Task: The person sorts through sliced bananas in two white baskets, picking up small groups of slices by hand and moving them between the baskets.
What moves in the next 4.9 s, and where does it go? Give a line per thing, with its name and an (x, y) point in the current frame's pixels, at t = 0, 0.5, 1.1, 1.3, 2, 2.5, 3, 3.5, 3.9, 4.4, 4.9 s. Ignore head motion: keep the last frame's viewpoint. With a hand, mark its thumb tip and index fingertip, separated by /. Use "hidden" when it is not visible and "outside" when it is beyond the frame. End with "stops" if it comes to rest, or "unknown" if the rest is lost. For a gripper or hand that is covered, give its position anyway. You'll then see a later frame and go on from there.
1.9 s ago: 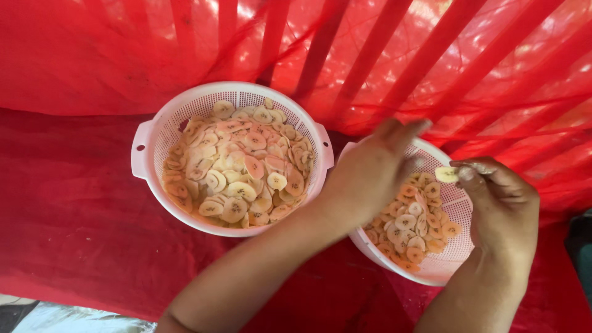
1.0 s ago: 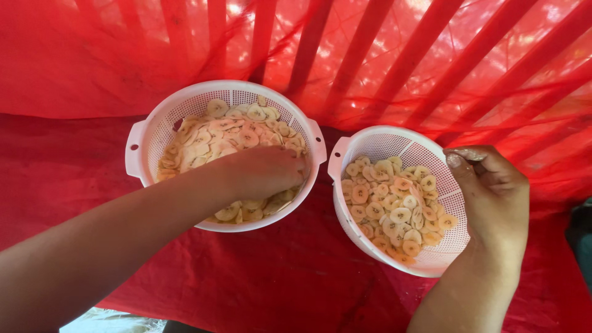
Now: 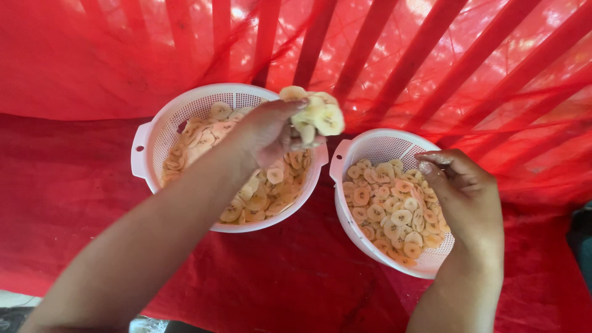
bunch of banana slices: (314, 113) (414, 126) (417, 147) (419, 158) (421, 163) (432, 182) (421, 176) (409, 159) (399, 150) (411, 157) (406, 155)
left hand: (308, 97)/(318, 103) (408, 132)/(415, 122) (408, 147)/(418, 142) (413, 156)/(429, 154) (406, 150)/(429, 154) (428, 186)/(438, 177) (418, 177)/(423, 168) (405, 157)/(412, 150) (393, 145)/(397, 141) (406, 153)/(412, 148) (403, 148)/(407, 143)
right hand: (424, 165)/(422, 156) (418, 167)/(430, 147) (450, 161)/(457, 150) (433, 163)/(444, 153) (455, 166)/(462, 151) (445, 160)/(449, 154) (498, 150)/(499, 146) (415, 173)/(429, 158) (455, 170)/(465, 161) (431, 166)/(436, 151) (471, 156)/(489, 150)

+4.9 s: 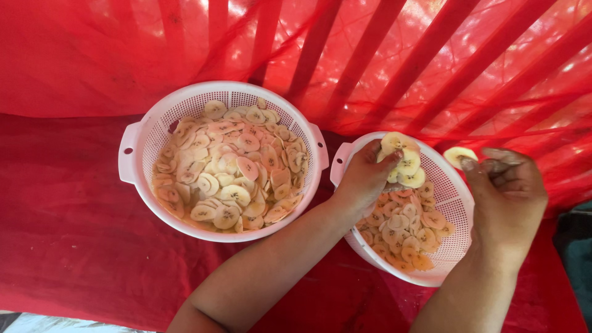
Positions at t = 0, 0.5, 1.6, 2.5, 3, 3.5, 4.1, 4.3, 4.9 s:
bunch of banana slices: (402, 159) (421, 186) (412, 178) (404, 159) (396, 151) (399, 159) (406, 157) (410, 168) (408, 160)
left hand: (400, 153)/(404, 147) (418, 194)/(425, 169) (414, 191)/(417, 157) (413, 164)/(406, 144) (404, 158)/(392, 131) (397, 149)/(406, 147) (388, 142)/(413, 144) (398, 151)/(420, 157) (393, 145)/(417, 140)
right hand: (468, 162)/(486, 156) (436, 172)/(440, 155) (451, 161)/(459, 156) (432, 173)/(436, 162) (475, 155)/(474, 149) (443, 164)/(443, 151) (442, 168)/(451, 156) (411, 181)/(419, 158) (463, 159)/(471, 155)

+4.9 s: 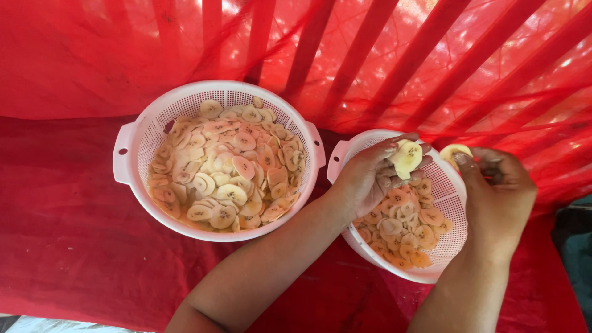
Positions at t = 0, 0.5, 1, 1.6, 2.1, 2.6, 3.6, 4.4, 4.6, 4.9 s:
bunch of banana slices: (406, 157) (411, 160) (398, 145) (394, 145) (398, 144) (404, 148) hidden hidden hidden hidden
bunch of banana slices: hidden hidden hidden hidden hidden hidden hidden (378, 160) (416, 163) (427, 158)
left hand: (391, 142)/(414, 137) (405, 152)/(425, 143) (387, 142)/(404, 131) (409, 169)/(395, 125) (410, 172)/(397, 117) (391, 140)/(410, 128) (279, 184)/(285, 187) (376, 161)/(377, 158) (414, 152)/(421, 157) (413, 135)/(427, 145)
right hand: (460, 156)/(469, 152) (429, 167)/(433, 155) (466, 160)/(475, 157) (460, 162)/(467, 157) (458, 159)/(462, 146) (448, 164)/(460, 147) (483, 158)/(492, 154) (414, 175)/(418, 153) (432, 173)/(437, 156) (455, 174)/(463, 159)

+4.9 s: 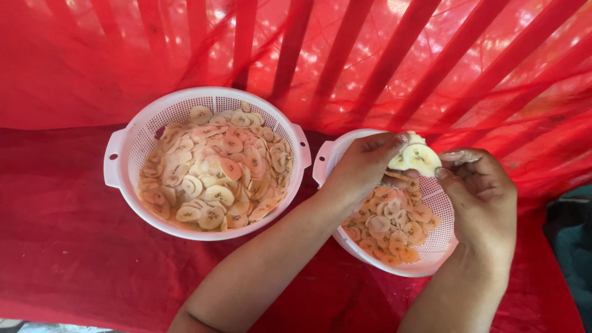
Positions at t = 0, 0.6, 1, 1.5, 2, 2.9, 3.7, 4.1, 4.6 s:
bunch of banana slices: (414, 157) (405, 149) (409, 147) (407, 161) (413, 156) (395, 161) hidden hidden hidden
left hand: (399, 135)/(415, 144) (390, 148)/(408, 148) (411, 166)/(418, 153) (402, 158)/(413, 148) (400, 153)/(408, 153) (391, 139)/(397, 139) (296, 140)/(293, 129) (289, 144)/(289, 135) (386, 160)/(387, 136)
right hand: (442, 172)/(449, 157) (411, 174)/(416, 149) (417, 168)/(418, 154) (457, 155)/(462, 149) (446, 163)/(451, 151) (444, 158)/(443, 160) (459, 163)/(469, 156) (447, 160)/(455, 150) (396, 171)/(403, 146)

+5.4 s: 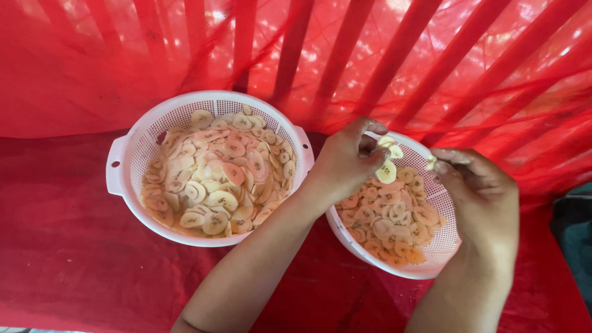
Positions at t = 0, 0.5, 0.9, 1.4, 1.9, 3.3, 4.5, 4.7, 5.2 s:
bunch of banana slices: (388, 159) (396, 167) (391, 151) (387, 147) (399, 147) hidden hidden hidden hidden
bunch of banana slices: hidden hidden hidden hidden hidden hidden (342, 165) (387, 157) (416, 153)
left hand: (388, 150)/(384, 128) (396, 162)/(393, 141) (381, 148)/(378, 120) (378, 150)/(374, 115) (385, 148)/(380, 115) (377, 129)/(366, 126) (334, 151)/(346, 142) (379, 139)/(393, 127) (424, 154)/(427, 145)
right hand: (440, 168)/(441, 153) (410, 170)/(411, 154) (404, 180)/(409, 156) (440, 154)/(441, 147) (412, 166)/(421, 153) (443, 152)/(440, 150) (368, 185)/(365, 157) (405, 172)/(404, 154) (439, 156)/(442, 147)

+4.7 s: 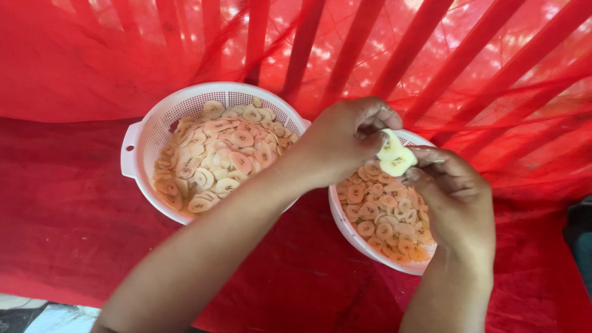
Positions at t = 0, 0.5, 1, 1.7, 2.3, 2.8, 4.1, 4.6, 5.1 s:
bunch of banana slices: (394, 154) (424, 152) (405, 149) (418, 166) hidden hidden hidden hidden hidden
bunch of banana slices: hidden hidden hidden hidden hidden hidden (410, 131) (387, 130) (390, 133)
left hand: (386, 136)/(401, 124) (432, 153)/(436, 144) (395, 146)/(405, 134) (417, 161)/(416, 128) (236, 185)/(274, 169) (239, 193)/(244, 186) (395, 144)/(409, 136) (378, 131)/(391, 124) (383, 137)/(394, 127)
right hand: (412, 170)/(412, 152) (448, 155)/(451, 146) (448, 149)/(452, 134) (435, 158)/(440, 145) (432, 155)/(432, 146) (434, 156)/(433, 145) (410, 153)/(423, 137) (448, 150)/(448, 136) (420, 154)/(421, 141)

